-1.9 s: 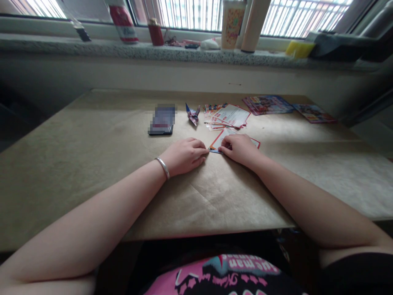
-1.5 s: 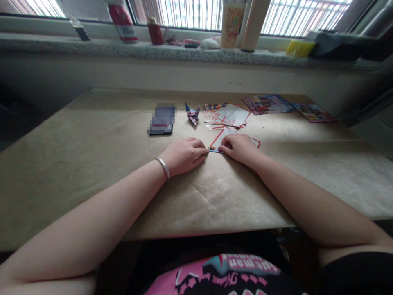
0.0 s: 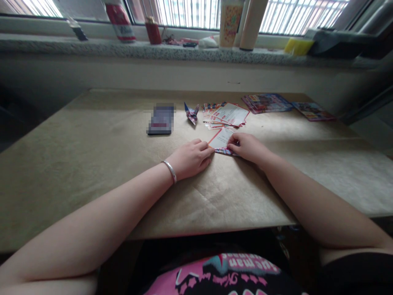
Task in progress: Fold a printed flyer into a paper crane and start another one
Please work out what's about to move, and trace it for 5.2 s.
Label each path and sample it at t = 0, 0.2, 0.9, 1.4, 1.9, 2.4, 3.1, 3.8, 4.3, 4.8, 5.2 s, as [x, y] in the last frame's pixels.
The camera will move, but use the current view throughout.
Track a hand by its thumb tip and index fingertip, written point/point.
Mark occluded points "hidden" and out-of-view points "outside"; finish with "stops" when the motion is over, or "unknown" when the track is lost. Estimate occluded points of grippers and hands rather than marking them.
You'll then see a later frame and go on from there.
partly folded printed flyer: [223, 140] [223, 140] [219, 136] [219, 137] [221, 138] [222, 139] [223, 139] [222, 136] [216, 136] stops
left hand: [211, 159]/[215, 152] [211, 159]/[215, 153] [211, 157]/[211, 154] [208, 156]/[210, 154] [204, 155]/[207, 155] [199, 155]/[203, 156] [193, 154]/[201, 156] [199, 153]/[201, 156] [204, 154]/[206, 150] [208, 149]/[205, 150] [210, 150]/[207, 152]
right hand: [229, 147]/[229, 148] [229, 147]/[229, 148] [221, 149]/[214, 152] [223, 150]/[217, 153] [236, 148]/[230, 150] [241, 149]/[236, 151] [249, 148]/[243, 150] [253, 139]/[246, 140] [221, 149]/[217, 148] [216, 149]/[214, 150] [217, 152]/[214, 152]

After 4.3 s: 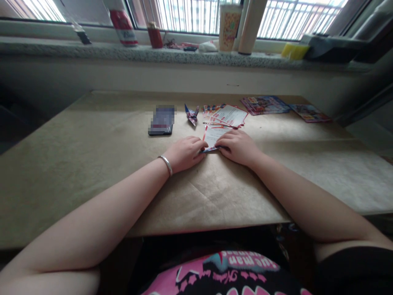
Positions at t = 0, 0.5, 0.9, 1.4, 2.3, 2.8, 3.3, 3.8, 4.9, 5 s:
partly folded printed flyer: [216, 137] [213, 137] [213, 138] [215, 140] [215, 140] [211, 142] [210, 143] [214, 140] [215, 155] [215, 154]
left hand: [204, 154]/[206, 150] [207, 149]/[205, 150] [210, 150]/[207, 152] [206, 148]/[202, 150] [197, 145]/[195, 148] [196, 148]/[197, 149] [194, 151]/[195, 151] [190, 149]/[190, 148] [201, 160]/[210, 152] [202, 162]/[211, 154]
right hand: [220, 149]/[216, 148] [215, 149]/[213, 150] [216, 152]/[214, 152] [229, 147]/[226, 148] [246, 137]/[243, 137] [223, 147]/[224, 149] [220, 149]/[221, 152] [231, 143]/[233, 146] [230, 143]/[225, 143] [228, 144]/[224, 141]

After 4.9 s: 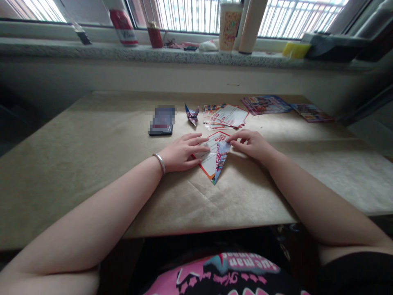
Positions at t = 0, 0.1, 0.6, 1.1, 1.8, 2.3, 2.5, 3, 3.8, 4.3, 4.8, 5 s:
partly folded printed flyer: [215, 155] [216, 154] [217, 152] [213, 151] [211, 148] [209, 143] [208, 142] [209, 145] [208, 146] [206, 145] stops
left hand: [201, 160]/[210, 152] [202, 162]/[211, 153] [206, 167]/[213, 155] [209, 170]/[210, 154] [204, 160]/[206, 161] [205, 149]/[197, 154] [205, 149]/[199, 154] [205, 146]/[204, 151] [203, 147]/[200, 151] [200, 144]/[197, 145] [204, 153]/[205, 152] [203, 155]/[205, 152]
right hand: [230, 143]/[225, 143] [229, 143]/[224, 141] [226, 144]/[222, 135] [223, 154]/[216, 147] [223, 156]/[215, 147] [221, 161]/[217, 150] [222, 155]/[219, 157] [222, 156]/[219, 158] [221, 152]/[217, 150] [218, 152]/[210, 150] stops

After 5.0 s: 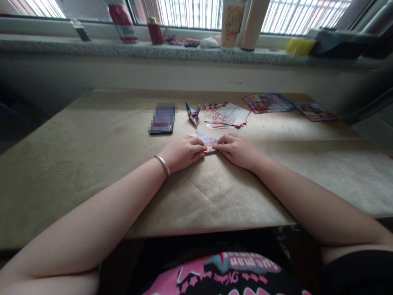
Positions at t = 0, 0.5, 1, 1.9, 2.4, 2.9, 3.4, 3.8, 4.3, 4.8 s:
partly folded printed flyer: [208, 143] [205, 138] [206, 138] [205, 137] stops
left hand: [205, 154]/[206, 152] [202, 149]/[203, 148] [202, 149]/[201, 148] [209, 158]/[211, 145] [209, 157]/[209, 146] [209, 156]/[209, 143] [209, 156]/[208, 143] [210, 156]/[209, 143] [210, 156]/[211, 144] [211, 158]/[213, 143]

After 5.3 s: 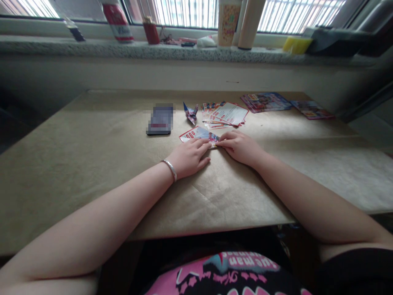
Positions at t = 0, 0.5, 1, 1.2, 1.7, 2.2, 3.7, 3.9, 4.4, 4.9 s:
right hand: [222, 145]/[214, 147] [224, 146]/[217, 147] [222, 146]/[215, 147] [221, 146]/[216, 147] [228, 146]/[221, 146] [227, 145]/[220, 147] [229, 146]/[223, 149] [229, 147]/[223, 149] [232, 148]/[227, 150] [239, 147]/[234, 150]

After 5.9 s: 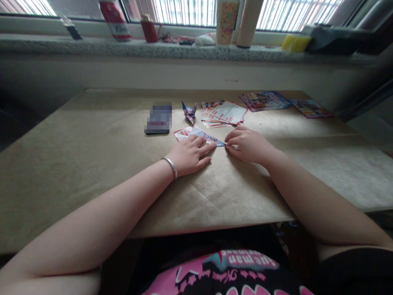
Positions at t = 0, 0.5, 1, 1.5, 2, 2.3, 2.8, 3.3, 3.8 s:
partly folded printed flyer: [200, 135] [199, 135] [199, 135] [199, 137] [197, 138] [197, 138] [202, 138] [206, 138] [207, 144]
left hand: [211, 158]/[216, 144] [211, 159]/[215, 145] [206, 159]/[210, 146] [199, 155]/[203, 148] [187, 152]/[185, 158] [183, 150]/[178, 158] [197, 150]/[198, 147] [197, 145]/[195, 148] [207, 152]/[203, 151]
right hand: [227, 147]/[225, 150] [222, 147]/[220, 148] [222, 147]/[220, 148] [222, 147]/[220, 149] [222, 147]/[221, 149] [222, 147]/[221, 150] [224, 146]/[224, 146] [216, 147]/[215, 148] [216, 151]/[213, 151]

